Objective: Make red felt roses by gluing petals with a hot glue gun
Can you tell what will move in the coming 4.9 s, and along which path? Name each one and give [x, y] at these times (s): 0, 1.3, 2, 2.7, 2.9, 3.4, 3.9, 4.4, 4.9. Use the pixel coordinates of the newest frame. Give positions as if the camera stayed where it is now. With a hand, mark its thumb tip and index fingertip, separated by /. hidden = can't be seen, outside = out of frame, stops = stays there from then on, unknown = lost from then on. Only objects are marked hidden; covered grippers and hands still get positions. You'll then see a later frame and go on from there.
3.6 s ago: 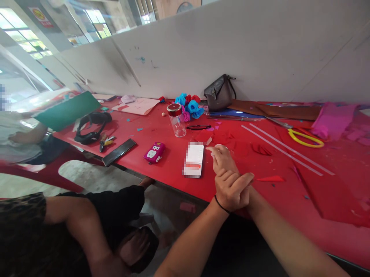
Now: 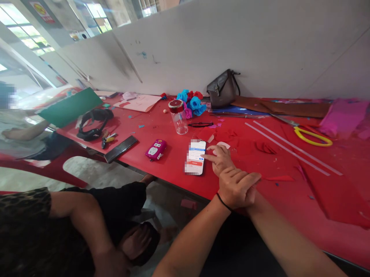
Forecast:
red felt rosebud on a thin stick: [278, 178] [277, 175] [274, 173] [257, 159] [247, 150] [251, 151] [265, 150] [242, 157] [239, 161]
left hand: [254, 182]/[260, 176] [256, 180]/[261, 175] [250, 178]/[258, 171] [242, 168]/[247, 165] [238, 163]/[241, 161] [240, 165]/[244, 163] [239, 160]/[242, 158] [246, 166]/[245, 167] [250, 170]/[247, 168]
right hand: [215, 157]/[205, 159] [220, 158]/[217, 163] [228, 154]/[221, 150] [242, 153]/[241, 151] [248, 157]/[245, 154] [243, 159]/[242, 160] [258, 154]/[253, 158] [245, 165]/[243, 170] [244, 171]/[242, 169]

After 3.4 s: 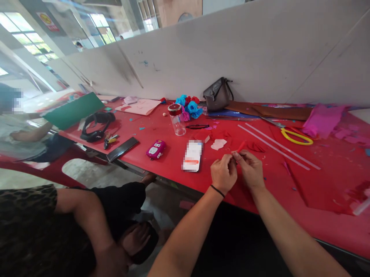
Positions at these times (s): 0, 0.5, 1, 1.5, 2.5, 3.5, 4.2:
red felt rosebud on a thin stick: [240, 148] [252, 147] [233, 153] [230, 156] [238, 156] [237, 154] [247, 148]
left hand: [232, 161]/[236, 159] [230, 157]/[233, 155] [236, 161]/[236, 162] [239, 163]/[237, 163] [239, 163]/[234, 161] [241, 159]/[237, 158] [242, 168]/[247, 170]
right hand: [234, 155]/[233, 157] [246, 151]/[242, 155] [235, 160]/[234, 165] [234, 165]/[233, 164] [232, 167]/[232, 166] [234, 165]/[234, 166] [242, 160]/[242, 159]

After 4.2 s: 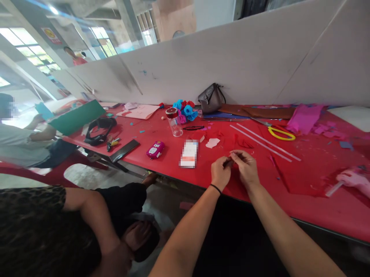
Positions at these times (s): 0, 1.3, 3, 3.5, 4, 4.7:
red felt rosebud on a thin stick: [235, 144] [248, 153] [226, 173] [233, 147] [243, 151] [235, 151]
left hand: [232, 162]/[236, 163] [230, 201]/[238, 189] [239, 183]/[244, 185] [239, 158]/[243, 159] [244, 160]/[246, 159] [240, 158]/[240, 158]
right hand: [231, 154]/[232, 154] [244, 168]/[241, 171] [241, 196]/[238, 196] [285, 242]/[282, 234] unknown

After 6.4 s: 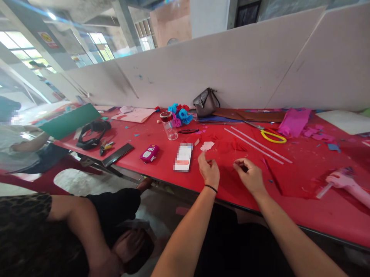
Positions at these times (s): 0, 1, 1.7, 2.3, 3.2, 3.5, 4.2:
red felt rosebud on a thin stick: hidden [233, 152] [217, 150] [224, 150] [220, 151] [222, 151] [218, 134]
right hand: [233, 164]/[234, 165] [232, 169]/[229, 167] [231, 164]/[230, 167] [241, 160]/[239, 162] [231, 167]/[226, 164] [231, 166]/[226, 167] [239, 146]/[235, 145]

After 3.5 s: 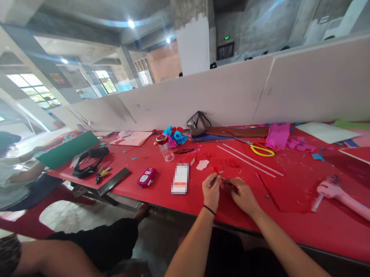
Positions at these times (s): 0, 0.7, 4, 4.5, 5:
red felt rosebud on a thin stick: [216, 170] [211, 153] [221, 151] [222, 152] [210, 149]
left hand: [222, 175]/[223, 176] [211, 152]/[210, 158] [222, 155]/[223, 160] [222, 155]/[223, 160] [212, 153]/[211, 156]
right hand: [227, 185]/[223, 186] [232, 164]/[229, 162] unknown

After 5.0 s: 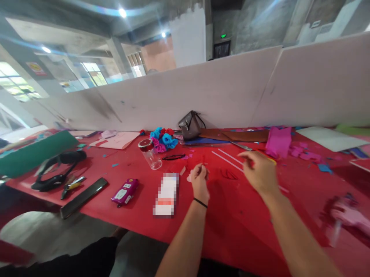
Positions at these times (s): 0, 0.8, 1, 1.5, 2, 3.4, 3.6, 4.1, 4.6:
red felt rosebud on a thin stick: [203, 160] [202, 161] [209, 163] [212, 161] [218, 165] [225, 171] [224, 170] [221, 167] [219, 166]
red felt petal: [228, 174] [220, 173] [222, 171] [227, 169] [226, 168] [232, 169] [231, 169] [226, 165] [225, 165]
left hand: [206, 165]/[205, 168] [208, 166]/[205, 167] [222, 173]/[217, 169] [215, 166]/[213, 167] [221, 170]/[217, 168] [224, 175]/[220, 173] [223, 174]/[220, 172] [222, 173]/[218, 169] [220, 172]/[217, 171]
right hand: [240, 159]/[237, 156] [220, 174]/[219, 173] [220, 174]/[220, 172] [226, 166]/[227, 168] [226, 165]/[224, 165] [242, 157]/[229, 168] [241, 159]/[230, 167] [225, 168]/[222, 168] [226, 171]/[223, 170]

